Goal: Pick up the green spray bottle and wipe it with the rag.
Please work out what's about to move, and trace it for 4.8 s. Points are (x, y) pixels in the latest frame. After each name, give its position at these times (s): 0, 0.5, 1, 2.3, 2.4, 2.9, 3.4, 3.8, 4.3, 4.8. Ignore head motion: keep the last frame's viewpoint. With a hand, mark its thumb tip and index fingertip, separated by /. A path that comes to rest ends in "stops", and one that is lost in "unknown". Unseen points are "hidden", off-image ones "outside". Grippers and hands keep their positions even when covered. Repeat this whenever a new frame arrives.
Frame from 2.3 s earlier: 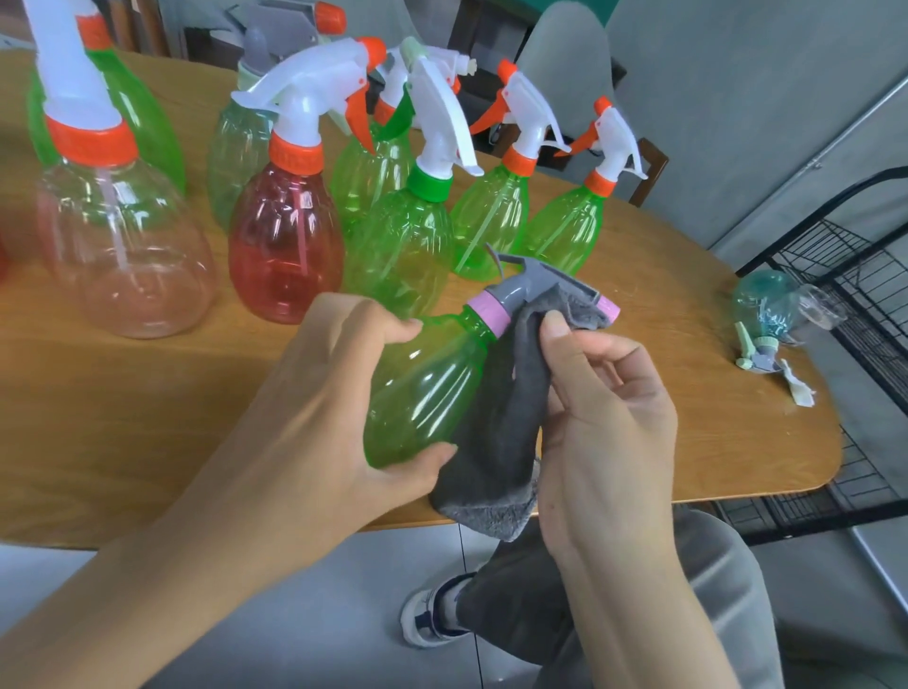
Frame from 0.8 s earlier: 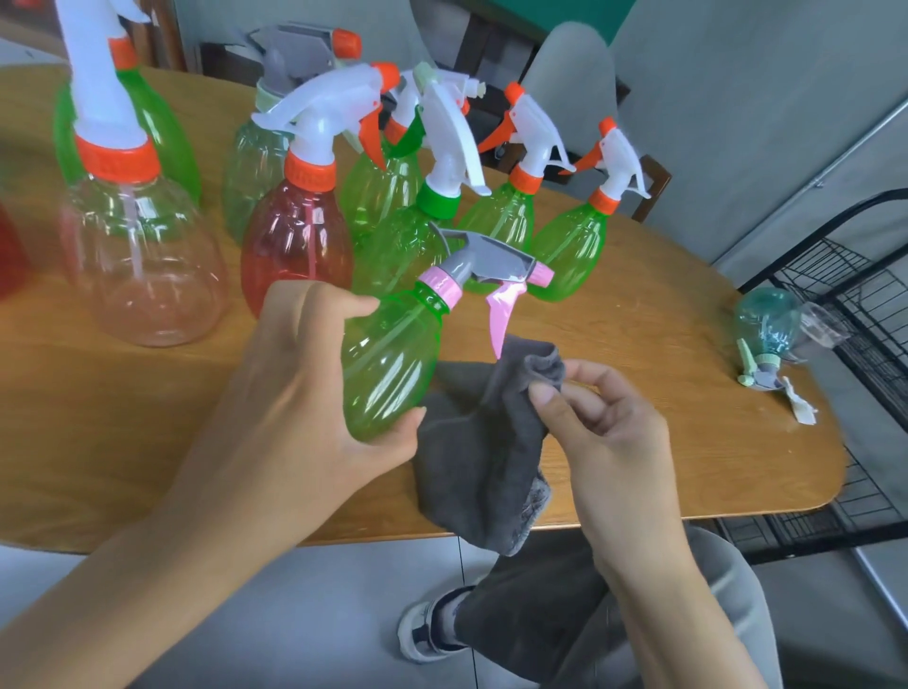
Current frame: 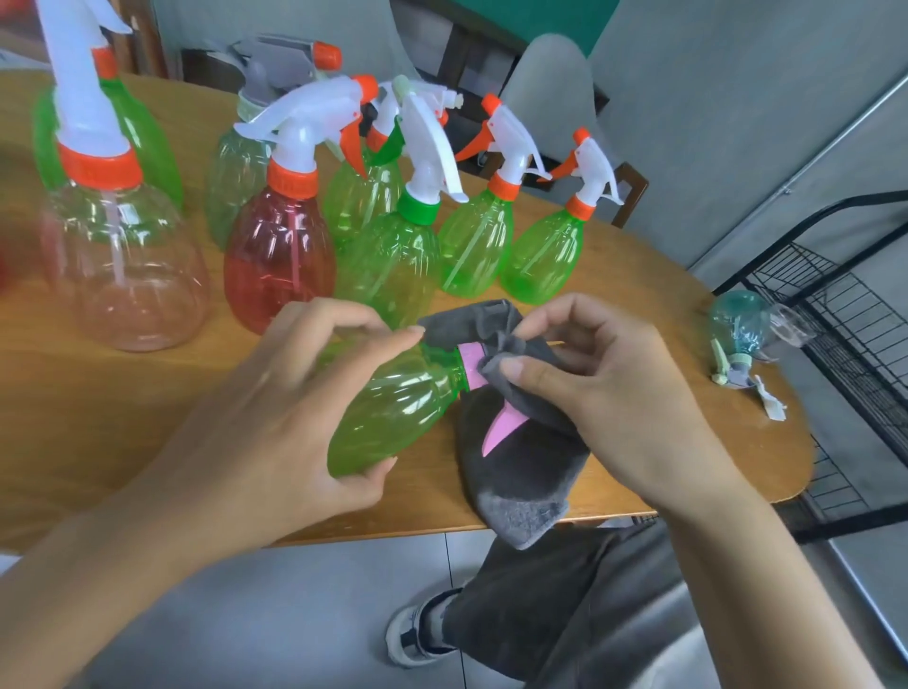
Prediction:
green spray bottle with pink trigger: (418, 386) (417, 385) (448, 375) (548, 310) (541, 296) (512, 289) (549, 324) stops
teal spray bottle with mint trigger: (739, 331) (739, 331) (739, 331) (739, 331) (739, 331) (739, 331) (739, 331) (739, 331) (744, 327) (724, 319)
dark grey rag: (522, 440) (529, 440) (552, 436) (591, 411) (583, 411) (561, 405) (632, 407) (702, 435) (741, 463) (735, 464)
left hand: (382, 466)/(409, 336) (391, 455)/(400, 338) (430, 442)/(433, 333) (553, 358)/(513, 280) (543, 343)/(503, 275) (530, 336)/(481, 248) (638, 375)/(627, 363) (742, 361)/(729, 357) (753, 386)/(748, 376) (745, 366)/(756, 359)
right hand: (498, 366)/(518, 345) (526, 371)/(544, 340) (556, 376)/(581, 358) (679, 318)/(634, 308) (667, 317)/(619, 311) (598, 342)/(615, 308) (704, 363)/(677, 348) (751, 395)/(750, 392) (799, 432)/(797, 432) (786, 434)/(780, 421)

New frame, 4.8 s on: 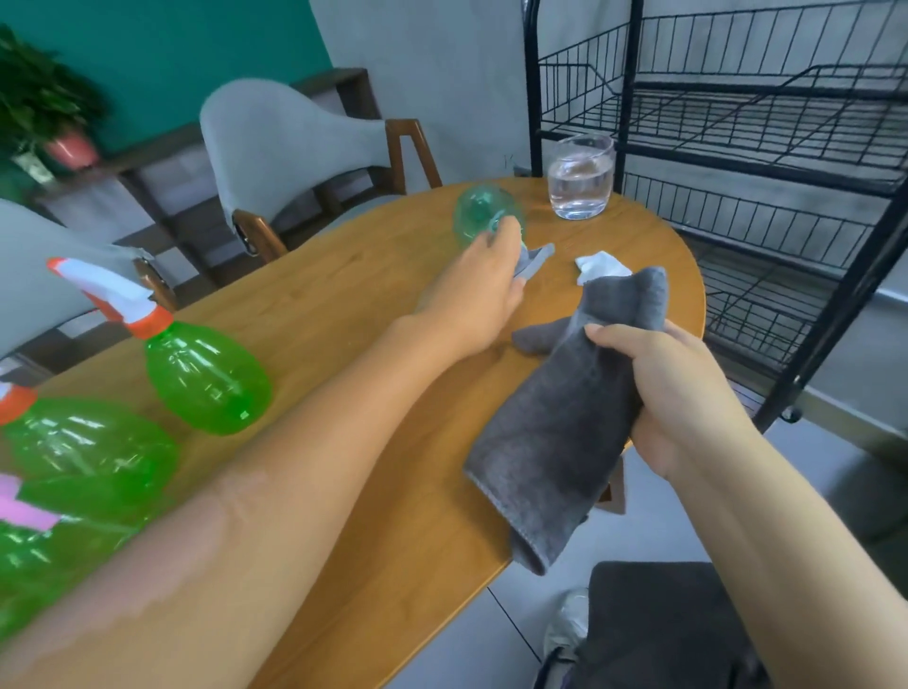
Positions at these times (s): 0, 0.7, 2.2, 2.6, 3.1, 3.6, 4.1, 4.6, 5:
teal spray bottle with mint trigger: (492, 224) (399, 331) (384, 372) (389, 364) (385, 360) (379, 368) (368, 372) stops
dark grey rag: (567, 415) (484, 458) (420, 461) (439, 467) (469, 487) (447, 455) (396, 424) (411, 435) (433, 460)
left hand: (516, 276)/(511, 263) (308, 213)/(336, 233) (360, 248)/(349, 286) (362, 250)/(344, 284) (363, 222)/(324, 285) (347, 223)/(329, 273) (347, 236)/(337, 290) (345, 262)/(352, 280) (341, 271)/(356, 285)
right hand: (591, 333)/(584, 315) (492, 344)/(468, 350) (395, 334)/(386, 338) (412, 370)/(413, 360) (445, 413)/(436, 385) (406, 325)/(415, 301) (377, 357)/(380, 348) (378, 369)/(382, 347) (413, 433)/(411, 392)

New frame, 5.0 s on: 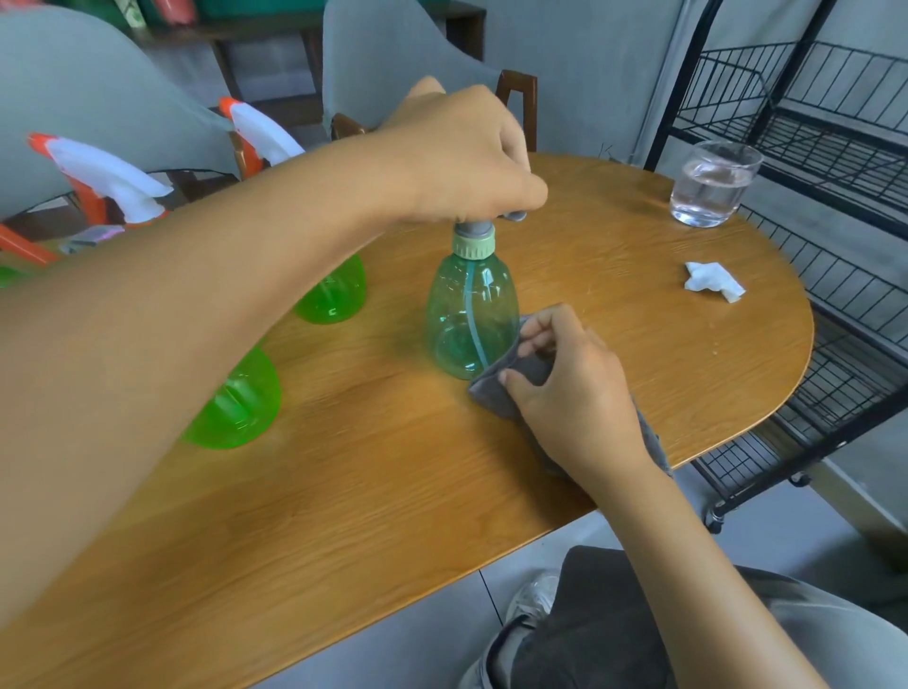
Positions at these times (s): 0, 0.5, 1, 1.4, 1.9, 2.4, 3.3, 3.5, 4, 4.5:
teal spray bottle with mint trigger: (472, 303) (462, 311) (450, 312) (456, 314) (463, 309) (465, 317) (457, 312) (461, 311) (462, 307) (468, 317)
dark grey rag: (522, 405) (526, 373) (510, 345) (507, 362) (515, 386) (529, 376) (504, 374) (508, 390) (536, 378) (524, 357)
left hand: (526, 195)/(526, 215) (512, 202)/(541, 182) (529, 207)/(538, 179) (531, 220)/(546, 185) (532, 245)/(550, 127) (533, 192)/(476, 107) (537, 220)/(508, 144) (548, 215)/(515, 115) (494, 266)/(438, 225) (476, 282)/(482, 258)
right hand: (506, 375)/(523, 336) (524, 297)/(543, 257) (502, 311)/(502, 299) (509, 317)/(519, 302) (515, 366)/(535, 306) (521, 272)/(555, 238) (500, 334)/(526, 300) (498, 370)/(524, 318) (538, 303)/(564, 268) (522, 287)/(537, 278)

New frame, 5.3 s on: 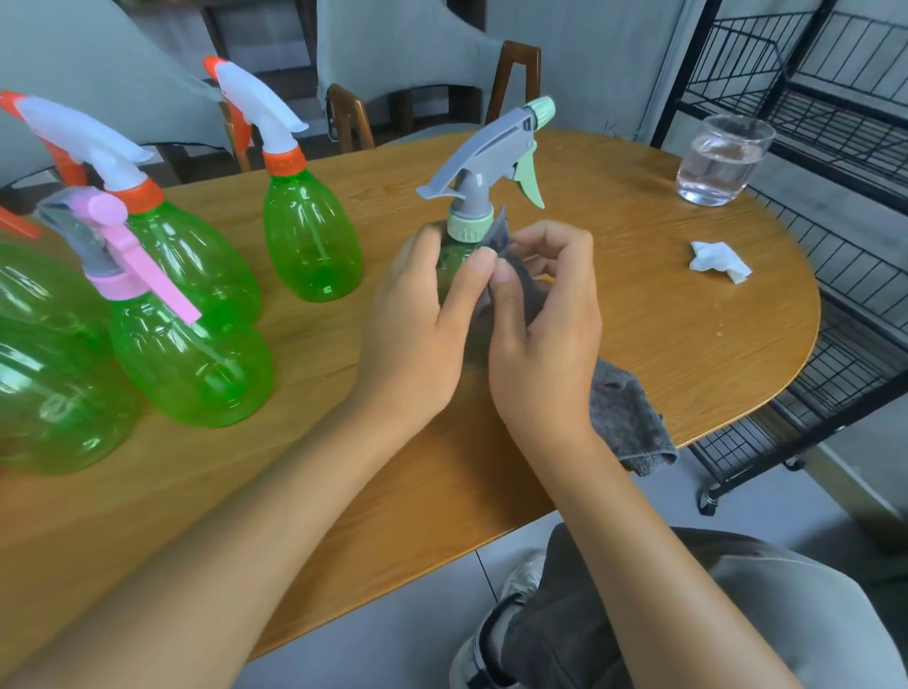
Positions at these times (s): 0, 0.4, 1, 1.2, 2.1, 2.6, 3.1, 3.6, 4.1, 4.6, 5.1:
teal spray bottle with mint trigger: (460, 277) (481, 279) (470, 297) (463, 299) (462, 294) (462, 295) (458, 298) (452, 300) (458, 301) (452, 305) (447, 308)
dark grey rag: (596, 398) (511, 343) (537, 327) (514, 322) (509, 359) (522, 355) (510, 344) (504, 350) (515, 379) (508, 337) (505, 344)
left hand: (477, 246)/(472, 258) (451, 244)/(457, 270) (482, 270)/(479, 244) (477, 276)/(479, 238) (477, 292)/(475, 241) (493, 282)/(472, 241) (486, 296)/(479, 254) (475, 295)/(480, 244) (493, 284)/(481, 241) (475, 306)/(474, 247) (465, 314)/(472, 255)
right hand: (505, 267)/(519, 245) (517, 311)/(533, 268) (548, 281)/(590, 259) (520, 266)/(575, 259) (507, 319)/(551, 294) (533, 321)/(567, 280) (517, 297)/(554, 252) (504, 297)/(521, 276) (512, 362)/(535, 307) (512, 292)/(541, 237) (504, 278)/(523, 253)

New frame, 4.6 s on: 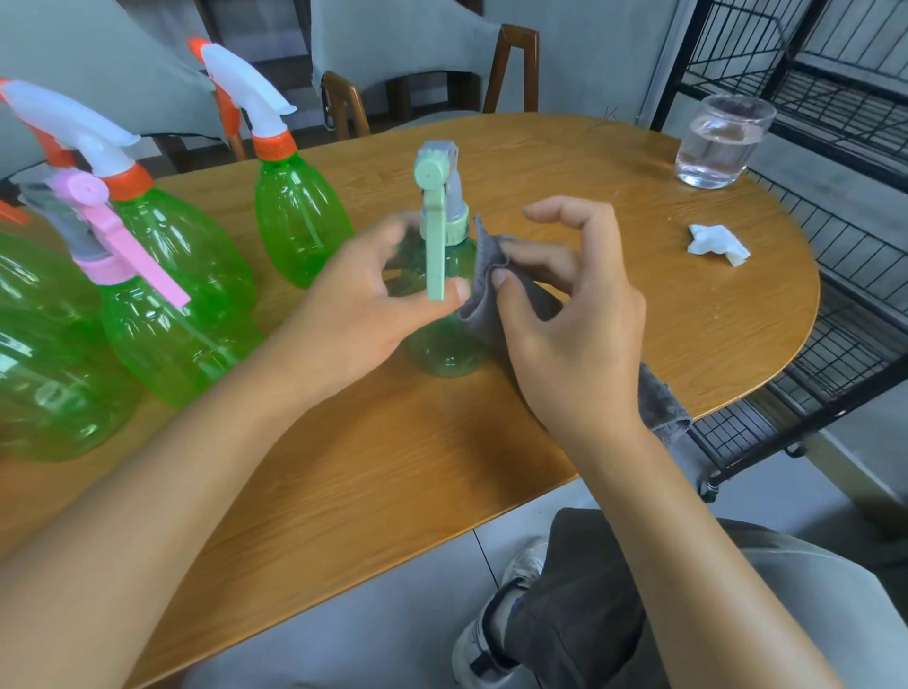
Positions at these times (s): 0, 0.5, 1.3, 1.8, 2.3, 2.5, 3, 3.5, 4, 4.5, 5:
teal spray bottle with mint trigger: (444, 288) (439, 291) (444, 287) (431, 243) (501, 258) (515, 278) (459, 216) (416, 206) (430, 238) (434, 240) (408, 255)
dark grey rag: (499, 320) (497, 326) (516, 348) (519, 304) (545, 355) (534, 381) (516, 362) (504, 360) (511, 375) (513, 385) (521, 383)
left hand: (467, 289)/(465, 229) (457, 297)/(464, 238) (485, 321)/(451, 226) (488, 233)/(473, 229) (553, 300)/(515, 241) (560, 321)/(560, 224) (519, 216)/(453, 204) (433, 166)/(425, 180) (443, 197)/(448, 213) (454, 213)/(454, 210) (426, 238)/(390, 222)
right hand: (504, 274)/(531, 217) (495, 260)/(514, 234) (521, 323)/(531, 280) (544, 286)/(538, 242) (590, 261)/(543, 261) (572, 265)/(514, 271) (543, 284)/(500, 276) (513, 292)/(500, 313) (513, 302)/(503, 332) (519, 317)/(508, 340) (529, 277)/(537, 351)

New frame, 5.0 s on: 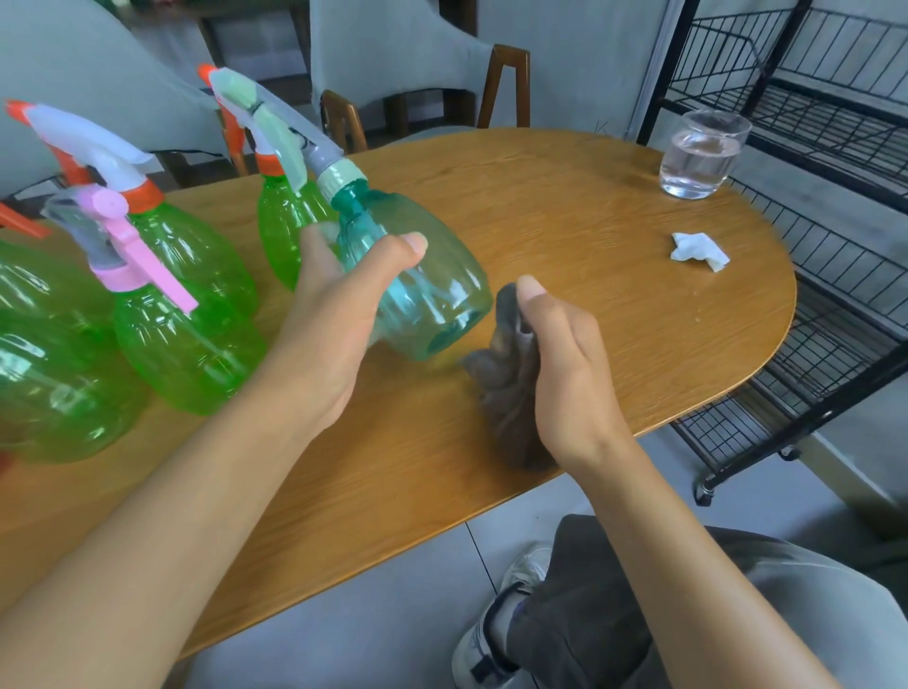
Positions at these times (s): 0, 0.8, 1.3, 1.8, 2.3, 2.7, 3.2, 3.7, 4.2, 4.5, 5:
teal spray bottle with mint trigger: (402, 263) (405, 337) (413, 338) (418, 336) (449, 325) (463, 313) (428, 291) (410, 319) (422, 342) (433, 341) (421, 340)
dark grey rag: (508, 381) (496, 366) (496, 366) (488, 357) (506, 361) (512, 373) (500, 349) (486, 346) (503, 359) (511, 354) (517, 351)
left hand: (417, 247)/(385, 233) (404, 340)/(412, 298) (410, 344)/(421, 288) (420, 344)/(426, 286) (467, 372)/(452, 275) (485, 366)/(459, 265) (454, 338)/(420, 257) (422, 299)/(409, 279) (439, 326)/(435, 298) (456, 330)/(449, 295) (439, 326)/(439, 305)
right hand: (514, 282)/(523, 351) (509, 291)/(503, 301) (480, 302)/(469, 307) (497, 316)/(475, 307) (523, 322)/(540, 304) (518, 308)/(567, 306) (510, 308)/(541, 291) (491, 303)/(478, 291) (515, 295)/(497, 295) (530, 283)/(527, 286) (533, 282)/(536, 280)

